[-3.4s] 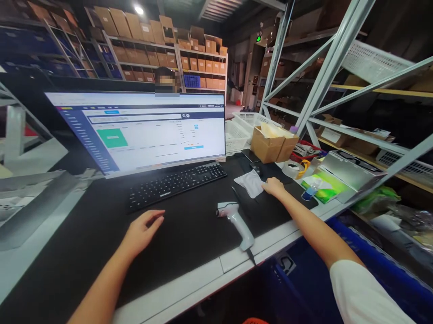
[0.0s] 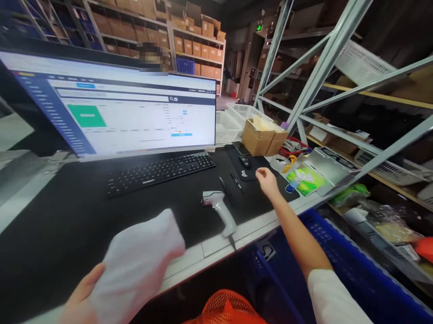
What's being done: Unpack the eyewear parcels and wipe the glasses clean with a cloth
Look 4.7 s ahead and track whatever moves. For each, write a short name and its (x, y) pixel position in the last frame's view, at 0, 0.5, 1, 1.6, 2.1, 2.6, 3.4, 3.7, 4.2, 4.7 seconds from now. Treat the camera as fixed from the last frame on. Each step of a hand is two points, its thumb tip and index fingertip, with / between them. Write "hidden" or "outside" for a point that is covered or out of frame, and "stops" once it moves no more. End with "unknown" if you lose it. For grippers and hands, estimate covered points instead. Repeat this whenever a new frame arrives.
light grey cleaning cloth: hidden hidden (151, 249) (153, 264) (161, 317) (165, 309) (179, 285) (176, 288) (173, 303) (179, 285)
crumpled white tissue: hidden hidden (191, 183) outside (138, 282) (146, 279) (161, 241) (161, 241) (164, 258) (183, 219)

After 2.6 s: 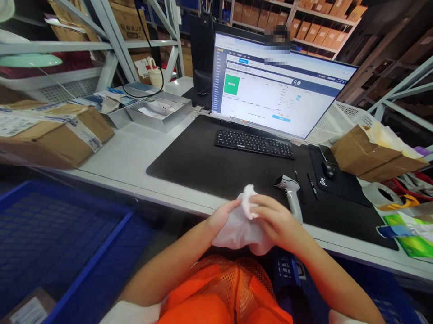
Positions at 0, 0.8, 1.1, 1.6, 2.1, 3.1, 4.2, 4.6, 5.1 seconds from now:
light grey cleaning cloth: (238, 230) (251, 223) (251, 223) (249, 230) (255, 222) (255, 222) (265, 229) (255, 228) (257, 219)
crumpled white tissue: (248, 202) (258, 187) (257, 188) (257, 199) (275, 183) (271, 195) (289, 195) (266, 211) (245, 248)
left hand: (242, 201)/(252, 206) (243, 206)/(257, 210) (244, 209)/(258, 213) (244, 207)/(262, 210) (247, 211)/(262, 215) (255, 224)/(269, 221) (260, 229)/(270, 223) (252, 203)/(272, 204) (246, 199)/(258, 191)
right hand: (264, 211)/(252, 211) (269, 203)/(255, 202) (269, 203)/(257, 202) (272, 206)/(259, 204) (282, 198)/(270, 195) (280, 207)/(268, 204) (293, 204)/(284, 203) (268, 232)/(257, 227) (254, 257)/(243, 254)

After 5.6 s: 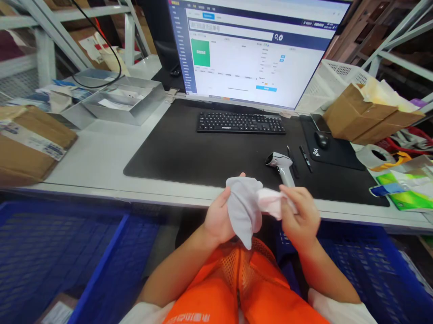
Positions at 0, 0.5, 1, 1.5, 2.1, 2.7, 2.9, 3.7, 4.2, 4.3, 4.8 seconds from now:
light grey cleaning cloth: (243, 208) (241, 203) (241, 209) (238, 206) (235, 200) (227, 195) (232, 197) (192, 193) (186, 196) (189, 194) (195, 194)
crumpled white tissue: (271, 202) (246, 209) (247, 205) (242, 242) (243, 204) (233, 245) (269, 224) (252, 187) (278, 201) (284, 197) (260, 199)
left hand: (232, 185)/(244, 175) (235, 187)/(246, 176) (238, 187)/(246, 176) (232, 185)/(240, 172) (227, 180)/(237, 167) (212, 175)/(223, 160) (213, 174)/(224, 159) (164, 181)/(173, 162) (162, 184)/(169, 164) (164, 182)/(171, 164) (173, 180)/(182, 163)
right hand: (282, 201)/(276, 188) (253, 216)/(243, 202) (256, 217)/(245, 209) (249, 237)/(239, 237) (246, 222)/(236, 216) (239, 257)/(229, 257) (274, 224)/(269, 222) (256, 184)/(253, 183) (284, 200)/(272, 197) (288, 199)/(277, 195) (263, 198)/(259, 196)

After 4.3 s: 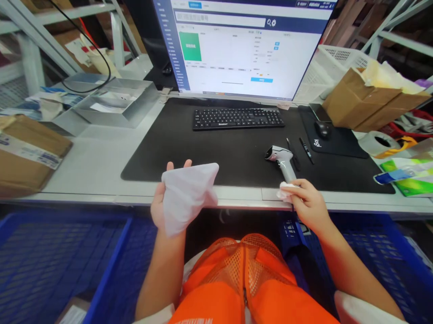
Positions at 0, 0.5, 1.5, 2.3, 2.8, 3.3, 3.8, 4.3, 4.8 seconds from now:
light grey cleaning cloth: (189, 194) (194, 194) (203, 196) (233, 167) (261, 170) (274, 171) (250, 150) (245, 171) hidden
crumpled white tissue: (286, 192) (261, 195) (259, 188) hidden hidden hidden hidden hidden hidden
left hand: (162, 185)/(168, 165) (170, 182)/(178, 163) (178, 183)/(187, 165) (213, 144)/(224, 132) (246, 160)/(250, 150) (253, 165)/(251, 150) (259, 168)/(254, 151) (229, 167)/(249, 161) (222, 159)/(229, 150)
right hand: (290, 193)/(278, 189) (264, 194)/(261, 192) (259, 188)/(264, 191) (256, 166)/(252, 173) (276, 148)/(258, 158) (293, 141)/(263, 150) (254, 139)/(250, 155) (269, 161)/(264, 164) unknown

